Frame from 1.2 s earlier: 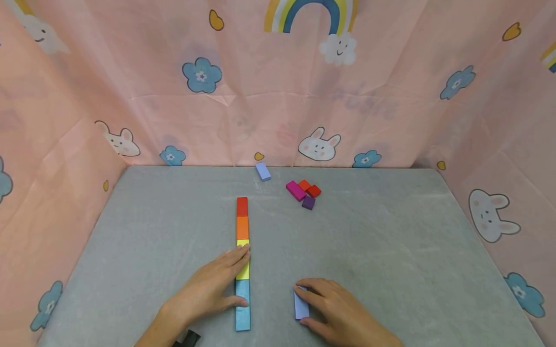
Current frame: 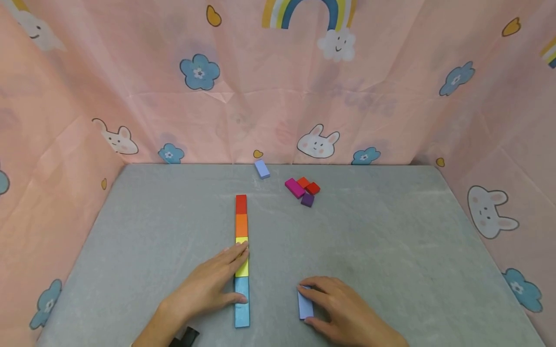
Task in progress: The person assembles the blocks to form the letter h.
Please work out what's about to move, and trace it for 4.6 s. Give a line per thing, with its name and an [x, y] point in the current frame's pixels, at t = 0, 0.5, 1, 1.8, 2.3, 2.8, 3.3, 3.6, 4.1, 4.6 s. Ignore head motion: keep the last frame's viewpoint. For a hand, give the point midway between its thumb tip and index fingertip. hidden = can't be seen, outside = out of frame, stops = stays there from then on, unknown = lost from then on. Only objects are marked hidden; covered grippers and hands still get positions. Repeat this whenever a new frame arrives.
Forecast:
right hand: [308, 305] [309, 303] [310, 284] [312, 236] [304, 211] [298, 197] [296, 191] stops

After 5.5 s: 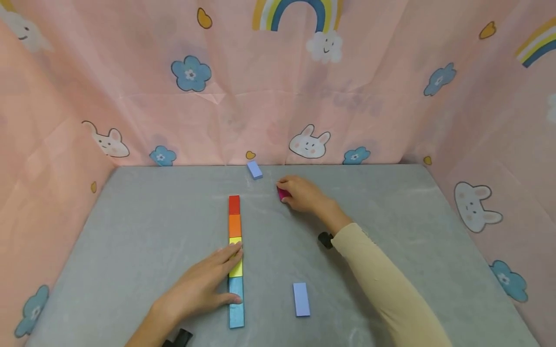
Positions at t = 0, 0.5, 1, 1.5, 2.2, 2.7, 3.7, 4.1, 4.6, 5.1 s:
magenta rectangular block: [283, 193] [284, 195] [285, 203] [290, 225] [295, 249] [297, 261] [297, 268] stops
right hand: [287, 191] [287, 194] [289, 204] [293, 227] [298, 251] [301, 264] [302, 269] [302, 273] [302, 282] [302, 283]

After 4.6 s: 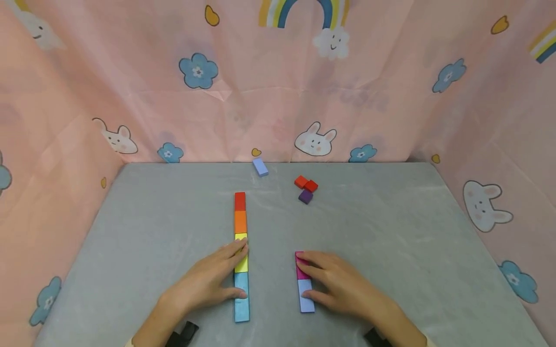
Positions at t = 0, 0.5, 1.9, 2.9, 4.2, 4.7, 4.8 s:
right hand: [307, 279] [307, 279] [293, 230] [281, 210] [304, 204] stops

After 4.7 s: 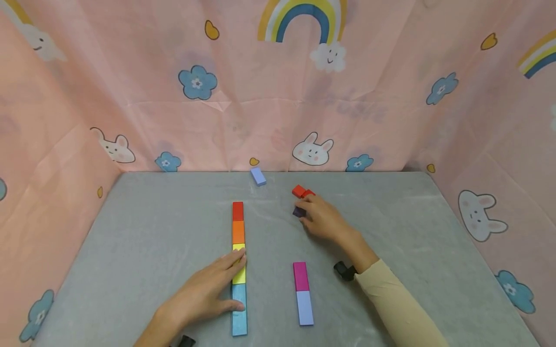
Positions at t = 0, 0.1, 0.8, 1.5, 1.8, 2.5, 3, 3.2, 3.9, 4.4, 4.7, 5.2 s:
dark purple square block: [300, 211] [299, 212] [297, 220] [298, 244] [296, 250] [297, 254] stops
right hand: [305, 212] [305, 212] [303, 221] [304, 245] [302, 251] [302, 254] [303, 256] [303, 255] [303, 255] [303, 257] [301, 260] [303, 281]

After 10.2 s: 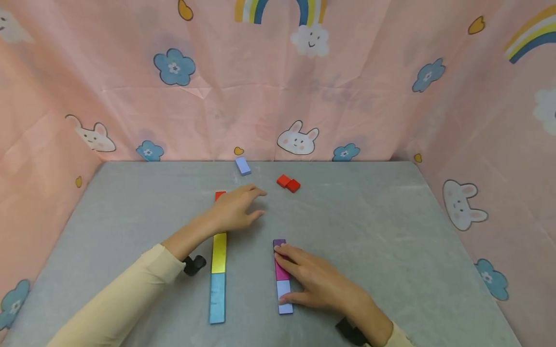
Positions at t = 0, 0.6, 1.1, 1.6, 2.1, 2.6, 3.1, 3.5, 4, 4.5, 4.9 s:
periwinkle rectangular block: [243, 166] [243, 166] [248, 170] [246, 171] [243, 173] [245, 179] [246, 197] [245, 214] [246, 225] [245, 230] [244, 231]
left hand: [273, 204] [258, 182] [260, 171] [254, 172] [252, 174] [257, 178] [259, 195] [259, 213] [259, 224] [258, 229] [258, 231]

